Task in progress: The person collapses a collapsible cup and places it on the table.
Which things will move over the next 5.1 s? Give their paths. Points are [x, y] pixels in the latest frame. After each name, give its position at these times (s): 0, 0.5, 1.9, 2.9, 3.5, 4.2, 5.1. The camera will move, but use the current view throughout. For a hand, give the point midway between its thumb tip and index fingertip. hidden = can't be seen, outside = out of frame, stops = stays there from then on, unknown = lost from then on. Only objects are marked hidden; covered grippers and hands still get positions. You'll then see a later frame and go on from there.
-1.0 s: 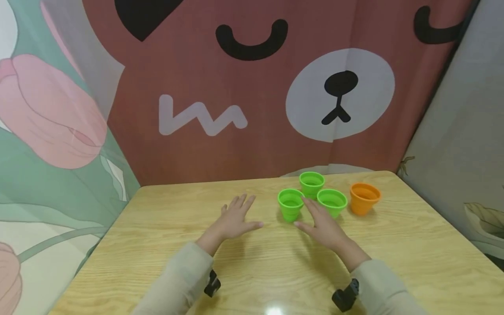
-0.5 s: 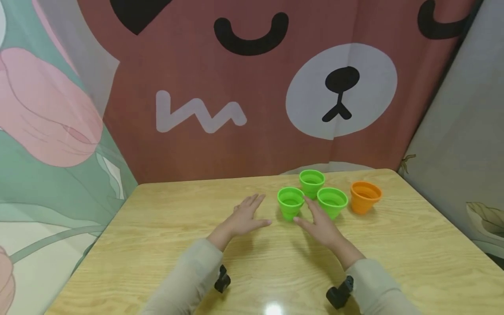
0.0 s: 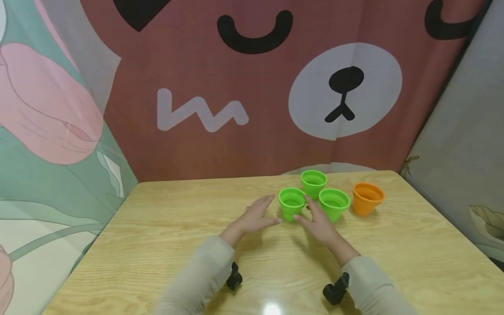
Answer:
green collapsible cup: [292, 204] [292, 204] [284, 212] [269, 220] [267, 227] stops
left hand: [280, 207] [283, 206] [279, 206] [263, 211] [260, 215] [262, 217] [257, 221]

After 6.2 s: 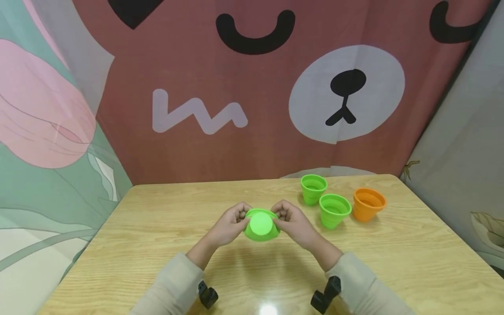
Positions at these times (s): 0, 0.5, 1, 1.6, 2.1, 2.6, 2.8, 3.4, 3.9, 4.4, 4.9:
left hand: [256, 218] [255, 219] [255, 220] [254, 222] [253, 222] [253, 222] [254, 222] [253, 215] [250, 209] stops

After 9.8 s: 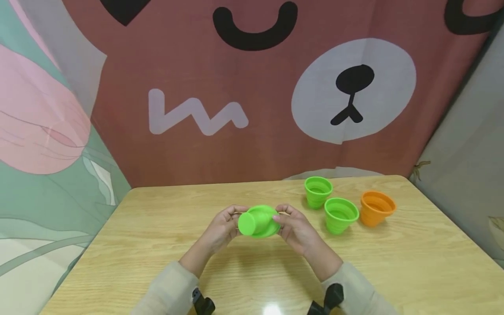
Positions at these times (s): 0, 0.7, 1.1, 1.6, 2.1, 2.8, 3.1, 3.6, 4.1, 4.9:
green collapsible cup: [259, 221] [257, 222] [260, 220] [262, 220] [262, 221] [264, 225] [263, 227] [263, 233] [264, 235] [263, 237]
left hand: [249, 216] [248, 215] [250, 214] [252, 214] [253, 213] [255, 214] [256, 216] [259, 222] [260, 223] [260, 229]
right hand: [277, 215] [273, 217] [273, 217] [275, 215] [276, 215] [279, 219] [278, 219] [276, 223] [275, 226] [274, 231]

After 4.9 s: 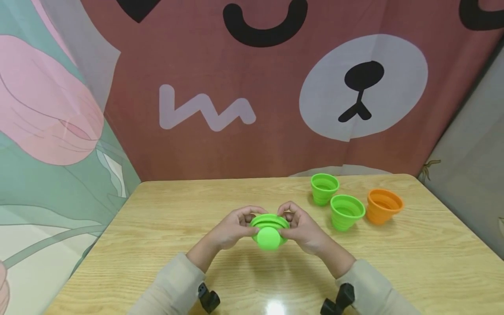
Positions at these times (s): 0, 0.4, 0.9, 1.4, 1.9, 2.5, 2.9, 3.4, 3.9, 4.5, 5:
green collapsible cup: [269, 231] [269, 227] [266, 223] [269, 225] [268, 224] [264, 225] [266, 230] [270, 226] [270, 218] [270, 224] [272, 225]
left hand: [266, 223] [265, 223] [261, 219] [263, 221] [261, 220] [258, 221] [261, 216] [264, 214] [262, 209] [261, 214] [262, 216]

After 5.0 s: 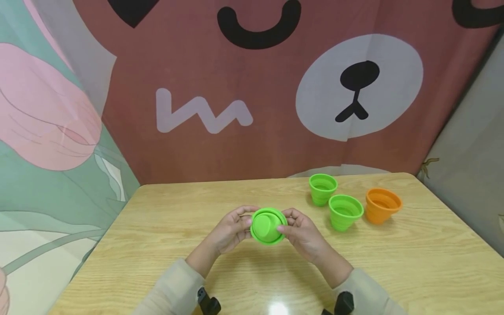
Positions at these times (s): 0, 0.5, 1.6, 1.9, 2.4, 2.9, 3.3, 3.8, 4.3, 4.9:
green collapsible cup: [269, 226] [268, 226] [268, 228] [265, 228] [264, 229] [263, 228] [263, 224] [259, 229] stops
left hand: [259, 217] [259, 218] [259, 219] [256, 219] [255, 223] [252, 227] [252, 224] [250, 227] [252, 230] [249, 234]

